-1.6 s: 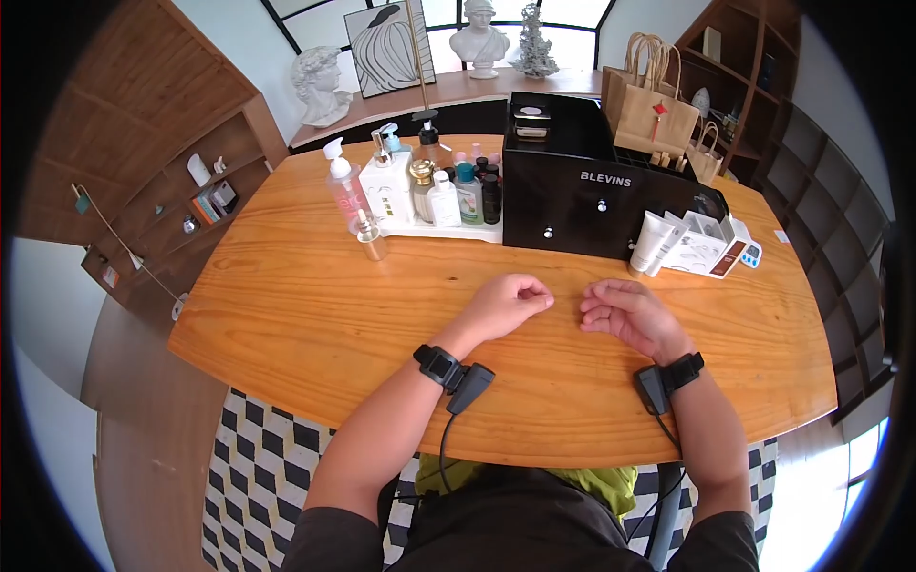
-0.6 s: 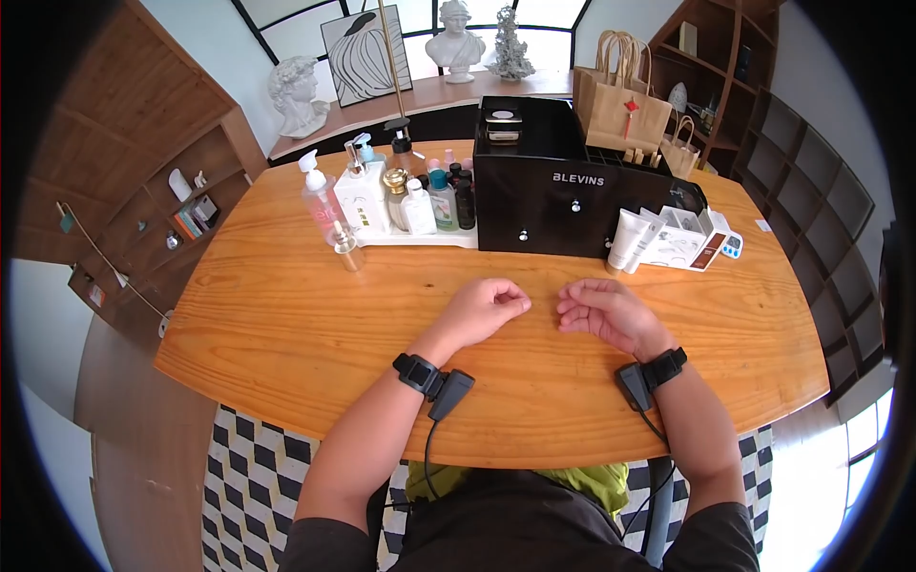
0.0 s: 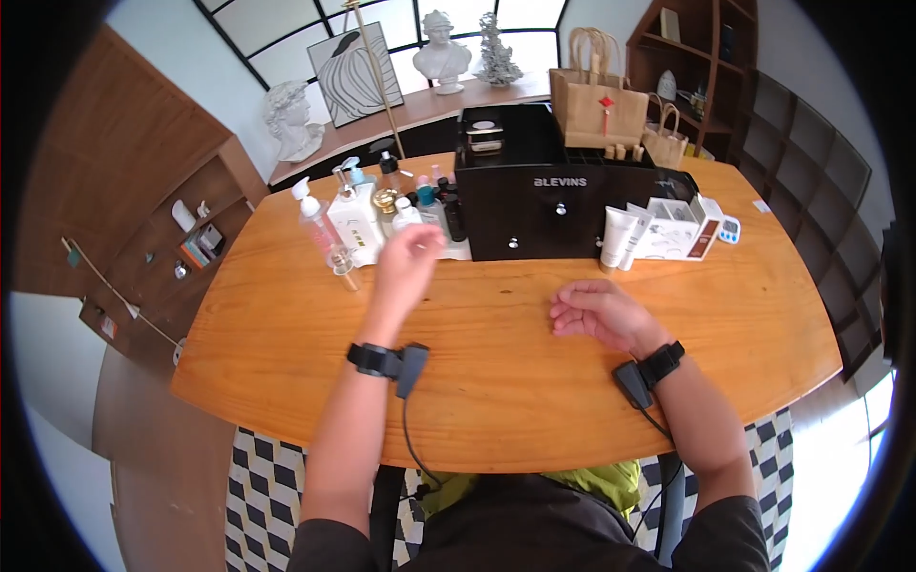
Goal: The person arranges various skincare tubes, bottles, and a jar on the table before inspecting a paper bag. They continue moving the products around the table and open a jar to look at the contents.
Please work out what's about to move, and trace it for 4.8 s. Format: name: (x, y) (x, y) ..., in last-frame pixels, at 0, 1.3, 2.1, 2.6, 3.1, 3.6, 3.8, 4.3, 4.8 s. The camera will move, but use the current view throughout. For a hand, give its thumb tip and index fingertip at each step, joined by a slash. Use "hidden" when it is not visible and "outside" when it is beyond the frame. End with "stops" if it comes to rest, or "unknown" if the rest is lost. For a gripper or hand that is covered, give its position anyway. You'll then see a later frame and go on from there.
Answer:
small white bottle: (406, 216) (412, 221) (546, 304) (653, 219) (683, 193) (684, 207) hidden hidden hidden
left hand: (441, 240)/(441, 234) (408, 205)/(390, 198) (547, 289)/(536, 276) (491, 275)/(489, 272) (453, 257)/(459, 267) (457, 258)/(462, 269) (456, 259)/(460, 269) (431, 260)/(436, 273) (428, 262)/(435, 271)
right hand: (568, 291)/(555, 297) (564, 297)/(554, 306) (550, 317)/(549, 291) (656, 225)/(657, 216) (683, 187)/(691, 187) (688, 198)/(693, 185) (670, 170)/(673, 160) (417, 209)/(422, 197) (420, 205)/(426, 198)

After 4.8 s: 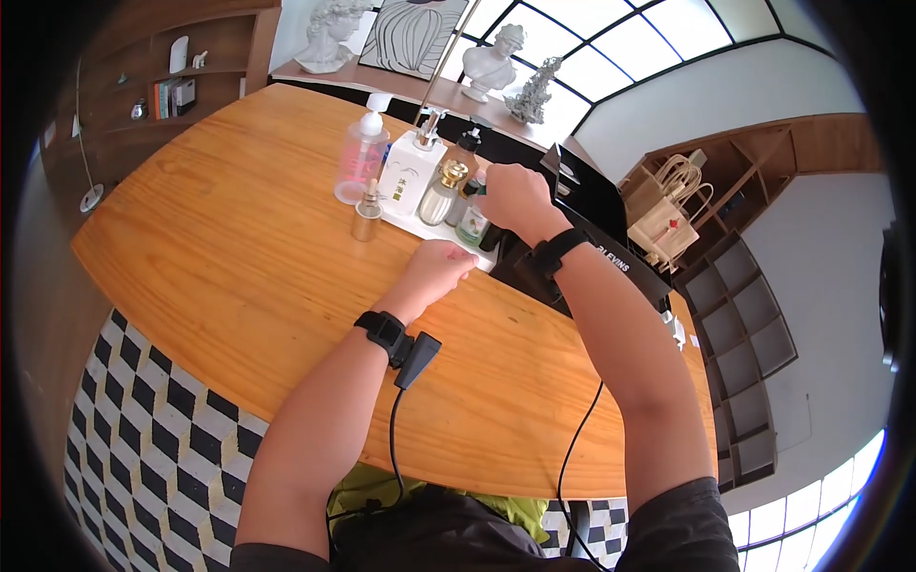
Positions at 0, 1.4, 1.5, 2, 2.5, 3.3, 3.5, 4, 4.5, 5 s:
clear bottle with teal cap: (474, 217) (658, 303) (657, 304) stops
white tube with silver cap: (625, 320) (625, 320) (625, 320) (625, 320) (625, 321) (622, 321) (620, 323) (580, 330) (534, 330) (515, 299)
white SK-II tube: (638, 327) (638, 327) (638, 327) (638, 327) (642, 323) (630, 333) (629, 335) (597, 337) (550, 315) (539, 282)
left hand: (477, 259)/(472, 270) (478, 268)/(474, 276) (479, 268)/(475, 275) (480, 271)/(475, 278) (481, 273)/(474, 281) (486, 277)/(477, 284) (485, 278)/(477, 285) (526, 334)/(512, 306) (536, 349)/(536, 323) (526, 311)/(521, 293)
right hand: (492, 201)/(496, 198) (664, 295)/(671, 290) (659, 299)/(666, 294) (660, 315)/(663, 311) (628, 320)/(643, 310) (632, 314)/(633, 311) (633, 316)/(634, 312) (599, 307)/(597, 306) (548, 291)/(544, 289) (552, 293)/(543, 291)

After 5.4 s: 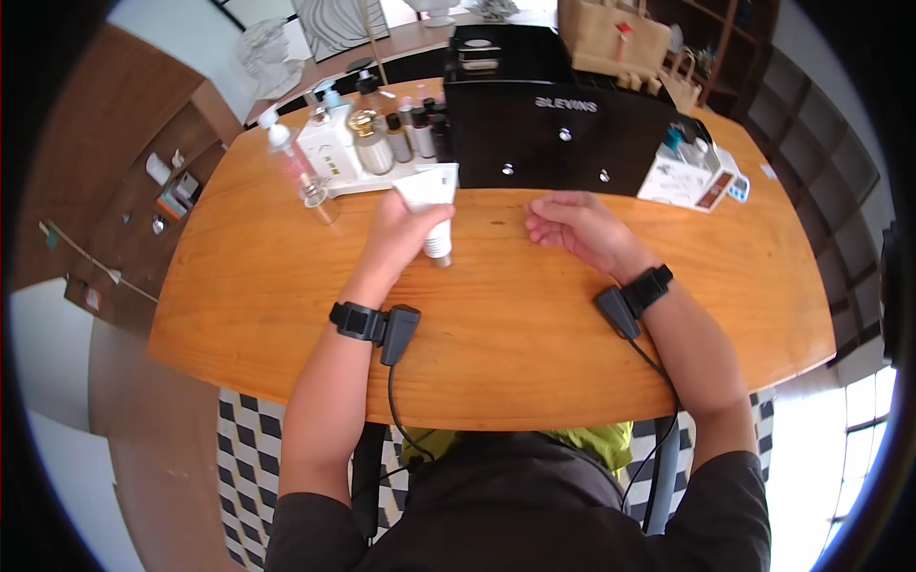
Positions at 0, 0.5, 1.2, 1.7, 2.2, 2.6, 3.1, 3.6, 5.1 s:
white tube with silver cap: (424, 203) (410, 202) (403, 201) (269, 220) stops
white SK-II tube: (445, 192) (446, 192) (440, 190) (293, 196) (292, 202) (284, 210) (287, 205) (291, 203) (281, 204)
left hand: (450, 206)/(445, 196) (446, 198)/(439, 183) (438, 193)/(434, 181) (291, 199)/(282, 191) (289, 206)/(282, 200) (279, 213)/(275, 208) (289, 215)/(285, 208) (294, 214)/(288, 206) (284, 215)/(276, 208)
right hand: (538, 202)/(530, 212) (541, 204)/(532, 213) (539, 207)/(528, 214) (538, 205)/(529, 214) (538, 204)/(528, 210) (538, 204)/(528, 211) (538, 205)/(528, 212) (539, 206)/(528, 212) (440, 239)/(435, 253)

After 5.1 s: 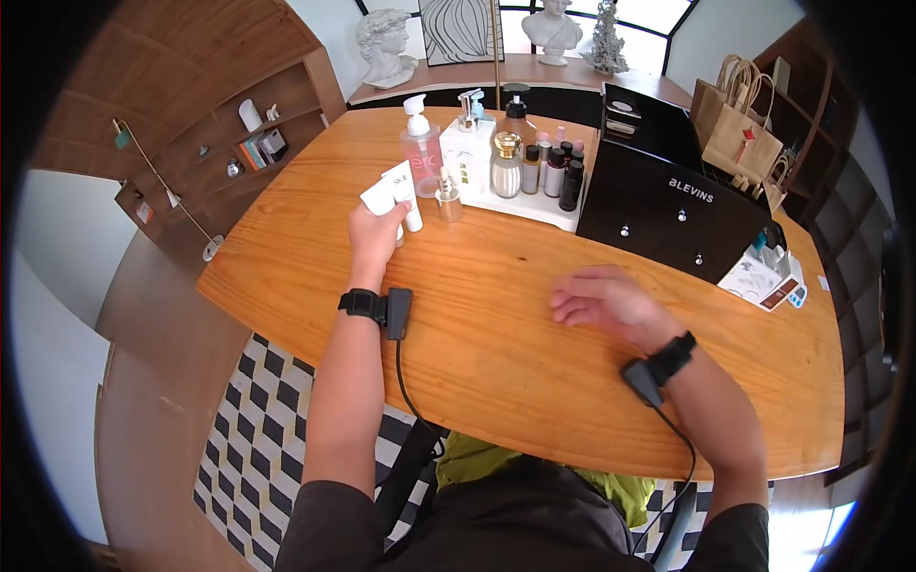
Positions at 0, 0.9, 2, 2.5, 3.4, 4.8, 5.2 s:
white SK-II tube: (404, 192) (410, 185) (421, 188) stops
left hand: (408, 203)/(398, 194) (408, 200)/(402, 193) (422, 202)/(416, 195) (430, 225)/(421, 212) (429, 220)/(423, 214) (419, 216)/(405, 209) (404, 220)/(398, 208)
right hand: (566, 277)/(555, 288) (442, 217)/(440, 222) (615, 262)/(600, 268) (689, 270)/(677, 270) unknown

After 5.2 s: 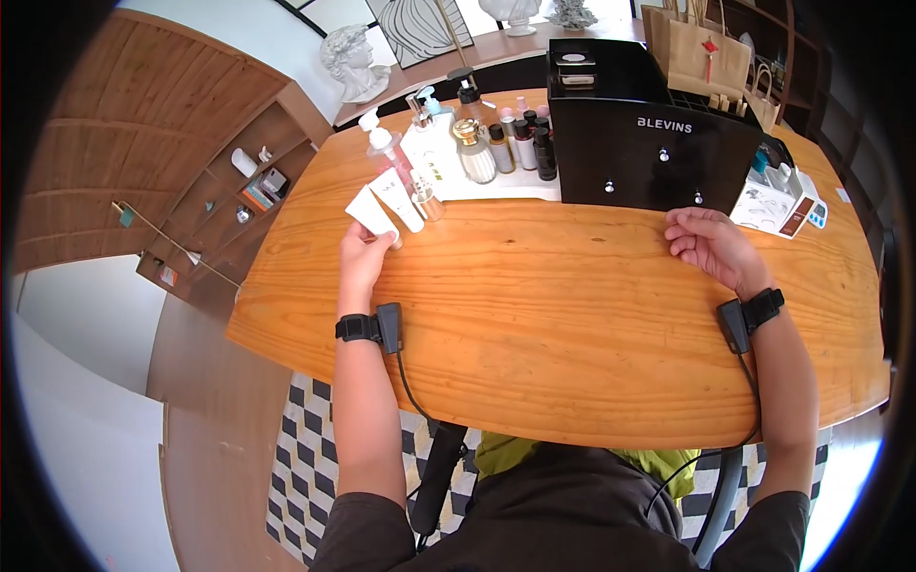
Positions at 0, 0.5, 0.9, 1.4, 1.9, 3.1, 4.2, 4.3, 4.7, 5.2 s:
left hand: (390, 231)/(382, 221) (393, 229)/(386, 219) (394, 228)/(387, 220) (399, 229)/(369, 216) (416, 230)/(401, 205) (413, 228)/(404, 208) (403, 230)/(397, 216) (405, 230)/(398, 215) stops

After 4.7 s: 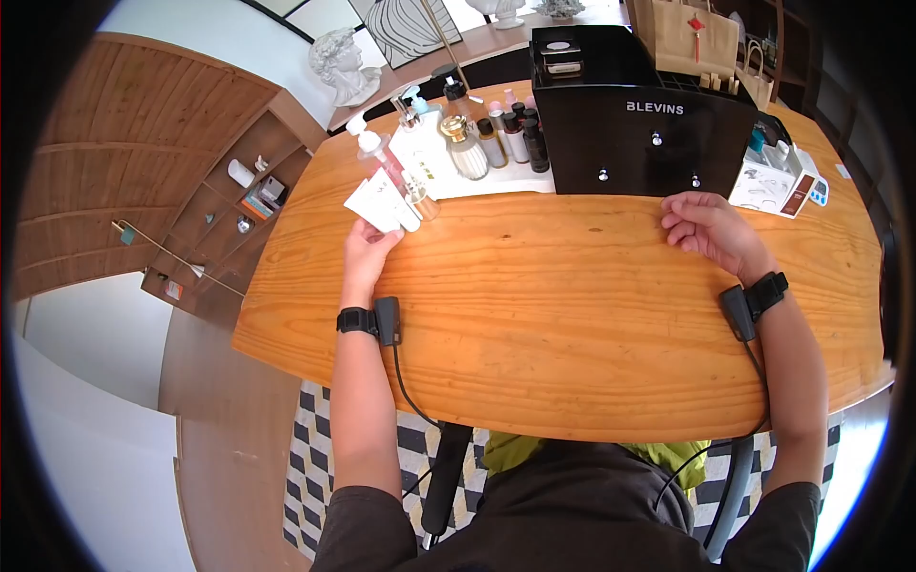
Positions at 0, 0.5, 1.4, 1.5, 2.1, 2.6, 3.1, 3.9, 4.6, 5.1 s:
pink pump bottle: (378, 157) (378, 157) (378, 157) (378, 157) (378, 157) (378, 157) (378, 157) (358, 146) (318, 107) (458, 100)
left hand: (400, 230)/(387, 214) (406, 228)/(393, 212) (405, 228)/(395, 214) (406, 228)/(395, 213) (331, 210)/(351, 206) (328, 216)/(340, 230) (329, 131)/(330, 145) (335, 109)/(324, 116) (284, 60)/(277, 48) (398, 32)/outside

